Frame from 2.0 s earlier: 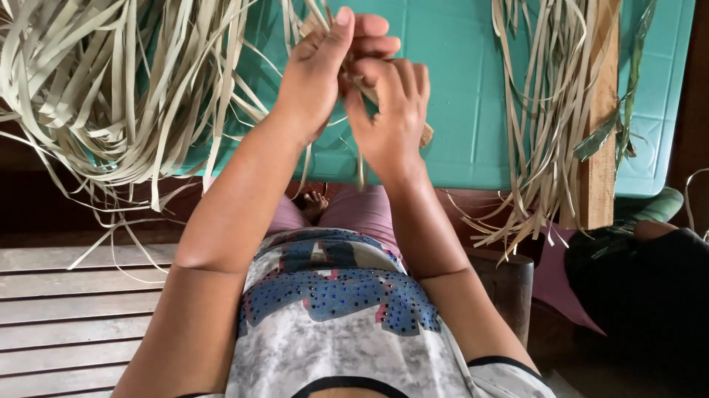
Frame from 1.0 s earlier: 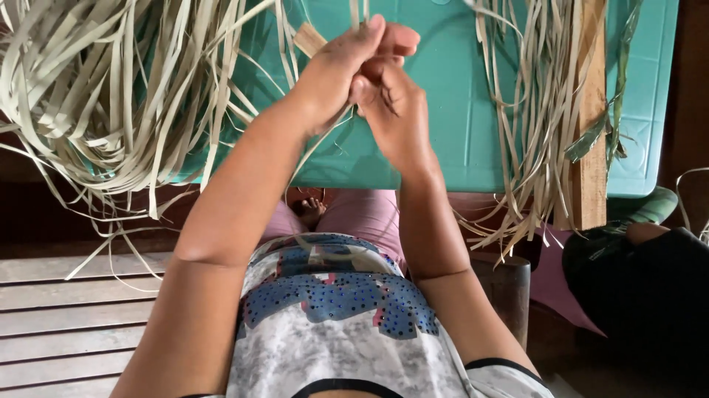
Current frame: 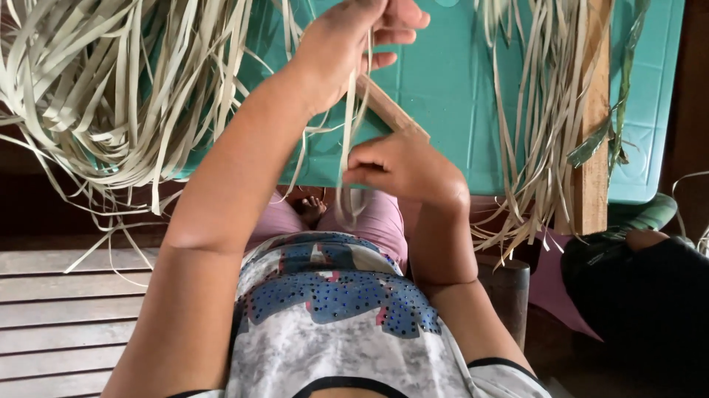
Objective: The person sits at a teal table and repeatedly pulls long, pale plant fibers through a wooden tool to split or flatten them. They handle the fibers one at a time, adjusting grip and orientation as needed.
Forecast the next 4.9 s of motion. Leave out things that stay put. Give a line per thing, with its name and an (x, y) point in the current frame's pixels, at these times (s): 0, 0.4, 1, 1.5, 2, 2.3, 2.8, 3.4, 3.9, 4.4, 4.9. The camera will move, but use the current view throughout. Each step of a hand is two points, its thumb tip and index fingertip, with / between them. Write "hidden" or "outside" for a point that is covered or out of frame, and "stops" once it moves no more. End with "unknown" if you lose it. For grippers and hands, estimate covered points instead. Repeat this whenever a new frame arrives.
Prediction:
long pale plant fiber strip: (352, 99) (352, 94) (361, 95) (363, 96) (408, 76) (389, 38) (425, 45) (441, 25) (476, 40) (424, 72) (389, 72)
left hand: outside/(415, 24) outside/(415, 26) (393, 14)/(426, 49) (388, 35)/(394, 86) (411, 112)/(404, 119) outside/(380, 18) outside/(410, 41) (419, 19)/outside (385, 34)/outside (392, 4)/(401, 9) outside/(411, 8)
right hand: (348, 165)/(350, 166) (357, 152)/(358, 160) (354, 163)/(355, 165) (368, 140)/(377, 146) (424, 29)/(399, 53) (393, 49)/(375, 68) outside/(410, 20) (448, 12)/(435, 41) (477, 59)/(460, 79) (435, 94)/(422, 113) (412, 107)/(411, 83)

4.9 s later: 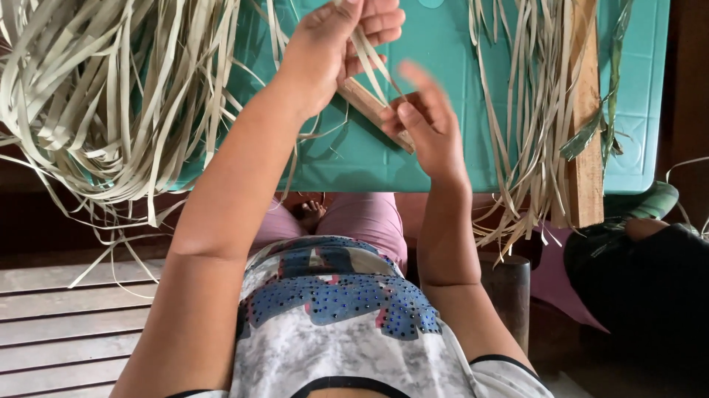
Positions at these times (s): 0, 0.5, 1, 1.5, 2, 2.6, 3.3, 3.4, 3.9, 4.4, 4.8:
long pale plant fiber strip: (377, 72) (375, 80) (363, 93) (390, 76) (383, 86) (401, 99) (387, 102) (387, 105) (367, 98) (361, 111) (356, 107)
left hand: outside/(395, 7) outside/(384, 16) (358, 6)/(375, 20) (380, 80)/(389, 52) (365, 106)/(364, 113) (389, 127)/(384, 140) (391, 144)/(387, 127) (394, 145)/(392, 142) (371, 117)/(375, 108) (360, 101)/(360, 120) (349, 92)/(364, 94)
right hand: (402, 106)/(400, 82) (395, 120)/(392, 115) (379, 122)/(380, 114) (396, 86)/(394, 92) (381, 101)/(391, 113) (422, 88)/(408, 91) (386, 110)/(378, 108) (384, 110)/(376, 107) (486, 85)/(504, 50) (476, 78)/(485, 61) (408, 81)/(405, 85)

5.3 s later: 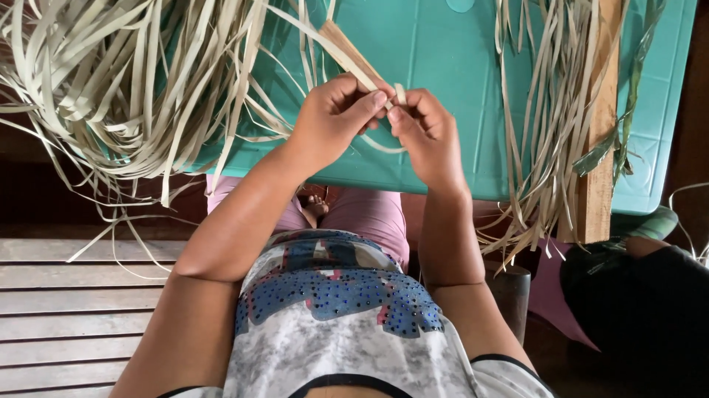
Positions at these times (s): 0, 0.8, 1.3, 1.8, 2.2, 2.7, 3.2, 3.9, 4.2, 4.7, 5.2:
long pale plant fiber strip: (385, 102) (390, 101) (371, 84) (375, 91) (395, 83) (375, 71) (378, 94) (381, 100) (379, 101) (376, 99) (377, 111)
left hand: (380, 99)/(391, 100) (384, 89)/(385, 100) (376, 89)/(394, 98) (363, 81)/(381, 90) (349, 63)/(374, 69) (345, 60)/(368, 61) (360, 81)/(380, 90) (371, 93)/(374, 98) (371, 94)/(375, 104) (359, 80)/(365, 88) (373, 96)/(370, 110)
right hand: (395, 110)/(392, 112) (415, 98)/(419, 80) (397, 97)/(384, 91) (392, 118)/(400, 116) (488, 119)/(506, 120) (532, 119)/(544, 32) (390, 107)/(405, 87) (393, 101)/(390, 112) (386, 104)/(387, 116) (372, 157)/(366, 158) (376, 116)/(382, 108)

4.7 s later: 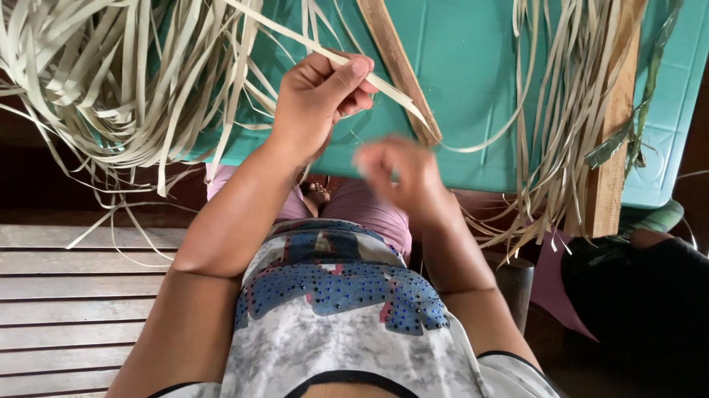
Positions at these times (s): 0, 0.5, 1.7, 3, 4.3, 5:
long pale plant fiber strip: (382, 85) (383, 98) (392, 80) (390, 83) (401, 82) (401, 82)
left hand: (364, 64)/(370, 73) (378, 82)/(375, 97) (381, 92)/(380, 100) (388, 97)/(384, 95) (392, 84)/(392, 84) (392, 82)/(398, 80)
right hand: (377, 147)/(371, 148) (381, 104)/(389, 95) (397, 83)/(406, 84) (391, 86)/(401, 94) (410, 90)/(408, 82) (413, 85)/(409, 82)

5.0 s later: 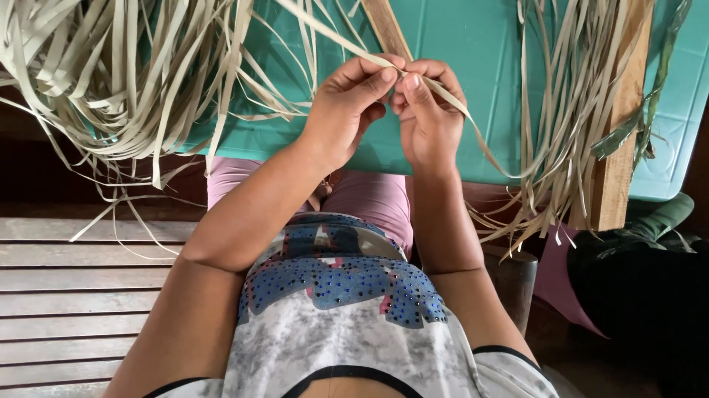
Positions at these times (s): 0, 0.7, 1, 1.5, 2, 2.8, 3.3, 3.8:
long pale plant fiber strip: (401, 73) (389, 77) (395, 76) (396, 76) (394, 89) (397, 77) (392, 80) (388, 76)
left hand: (391, 73)/(398, 72) (369, 65)/(382, 59) (388, 87)/(390, 64) (390, 81)/(396, 67) (389, 81)/(388, 87) (394, 86)/(387, 95) (387, 86)/(378, 99) (383, 81)/(375, 99)
right hand: (413, 77)/(409, 74) (411, 78)/(416, 83) (410, 78)/(427, 83) (409, 81)/(425, 71) (400, 99)/(403, 89) (408, 76)/(416, 82) (398, 81)/(400, 95) (392, 84)/(390, 82)

